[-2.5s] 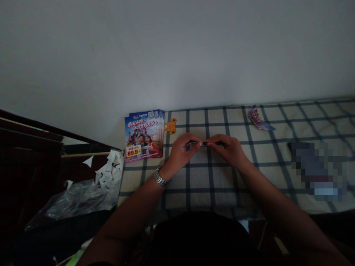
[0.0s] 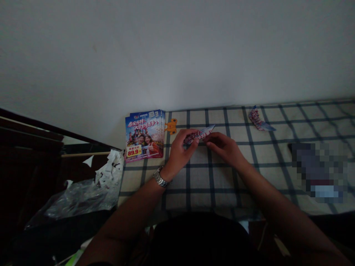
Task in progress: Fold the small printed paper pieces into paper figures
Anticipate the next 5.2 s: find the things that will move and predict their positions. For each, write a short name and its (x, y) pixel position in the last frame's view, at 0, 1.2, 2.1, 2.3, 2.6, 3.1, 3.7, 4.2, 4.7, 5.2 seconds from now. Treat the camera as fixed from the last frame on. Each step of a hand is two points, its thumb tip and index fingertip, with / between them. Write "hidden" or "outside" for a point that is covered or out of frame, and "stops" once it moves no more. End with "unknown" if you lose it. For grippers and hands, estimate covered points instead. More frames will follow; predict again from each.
folded printed paper boat: (199, 137) (206, 139) stops
left hand: (198, 140)/(198, 133) (204, 147)/(206, 141) (201, 146)/(202, 140) (201, 146)/(202, 140) (201, 145)/(202, 142) (200, 146)/(203, 146) (199, 146)/(201, 145) (200, 147)/(200, 145) (200, 146)/(199, 144) (200, 146)/(200, 141)

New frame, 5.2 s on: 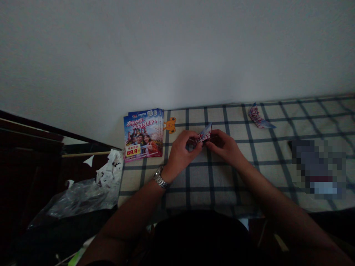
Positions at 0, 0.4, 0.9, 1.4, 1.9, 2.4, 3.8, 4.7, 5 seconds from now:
left hand: (200, 144)/(199, 140) (200, 141)/(199, 135) (199, 140)/(198, 136) (199, 141)/(200, 138) (200, 144)/(203, 142) (192, 135)/(193, 135) (201, 144)/(202, 139) (202, 146)/(203, 142) (203, 147)/(203, 141)
right hand: (206, 145)/(207, 137) (206, 147)/(207, 139) (207, 149)/(208, 140) (207, 149)/(207, 133) (209, 143)/(208, 139) (213, 140)/(213, 136) (210, 140)/(207, 138) (208, 141)/(205, 141) (208, 142)/(205, 141)

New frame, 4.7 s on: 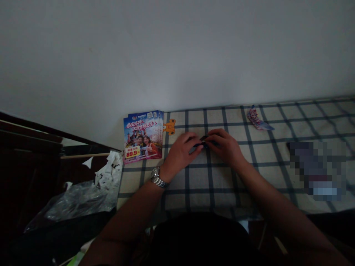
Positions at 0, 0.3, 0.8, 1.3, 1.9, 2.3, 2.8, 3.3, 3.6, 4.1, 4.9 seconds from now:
folded printed paper boat: (257, 121) (257, 121) (257, 121) (257, 121) (257, 121) (257, 121) (257, 121) (256, 119) (257, 119) (257, 118) (245, 118)
left hand: (202, 147)/(203, 143) (203, 148)/(202, 142) (202, 149)/(203, 143) (198, 146)/(198, 141) (193, 140)/(194, 137) (197, 145)/(198, 135) (197, 145)/(197, 136) (196, 145)/(197, 136) (196, 145)/(197, 136) (193, 142)/(195, 136) (193, 142)/(193, 137)
right hand: (208, 143)/(205, 142) (207, 143)/(204, 143) (208, 143)/(205, 142) (209, 142)/(207, 137) (213, 138)/(212, 136) (215, 137)/(214, 135) (224, 130)/(222, 130) (258, 117)/(259, 115) (258, 120)/(262, 116) (254, 122)/(260, 117) (245, 123)/(248, 116)

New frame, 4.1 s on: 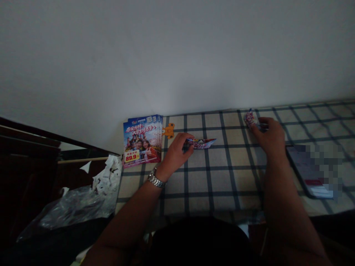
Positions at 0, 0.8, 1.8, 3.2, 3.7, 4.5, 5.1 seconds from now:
folded printed paper boat: (254, 122) (242, 121) (223, 129) (205, 137) (204, 137) (204, 140) (203, 143)
left hand: (192, 146)/(194, 139) (192, 145)/(192, 140) (193, 145)/(195, 142) (193, 144)/(193, 141) (193, 145)/(192, 129) (193, 144)/(194, 139) (193, 143)/(192, 140)
right hand: (251, 125)/(257, 121) (242, 126)/(245, 120) (228, 136)/(226, 126) (216, 141)/(216, 136) (216, 142)/(214, 138) (214, 146)/(210, 143) (210, 156)/(205, 139)

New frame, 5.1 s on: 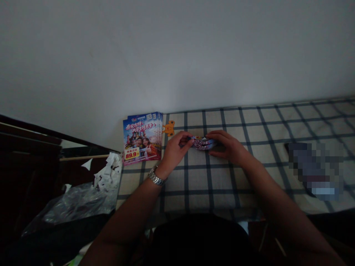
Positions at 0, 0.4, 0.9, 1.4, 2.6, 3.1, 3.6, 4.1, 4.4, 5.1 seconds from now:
folded printed paper boat: (203, 144) (203, 145) (202, 145) (201, 144) (201, 145) (203, 145) (203, 144) (205, 145) (208, 137) (237, 120)
folded printed paper boat: (204, 140) (204, 141) (204, 141) (203, 140) (202, 142) (203, 142) (204, 142) (205, 143) (209, 135) (237, 118)
left hand: (193, 141)/(192, 138) (193, 141)/(191, 138) (200, 152)/(199, 135) (200, 151)/(198, 137) (200, 151)/(197, 139) (200, 151)/(200, 139) (200, 150)/(200, 139) (200, 150)/(202, 140) (199, 147)/(198, 129) (195, 145)/(197, 136)
right hand: (210, 154)/(205, 137) (209, 153)/(205, 137) (211, 152)/(207, 137) (210, 152)/(207, 135) (209, 151)/(205, 139) (208, 150)/(205, 139) (209, 149)/(206, 140) (211, 149)/(208, 143) (216, 141)/(215, 137) (240, 124)/(242, 120)

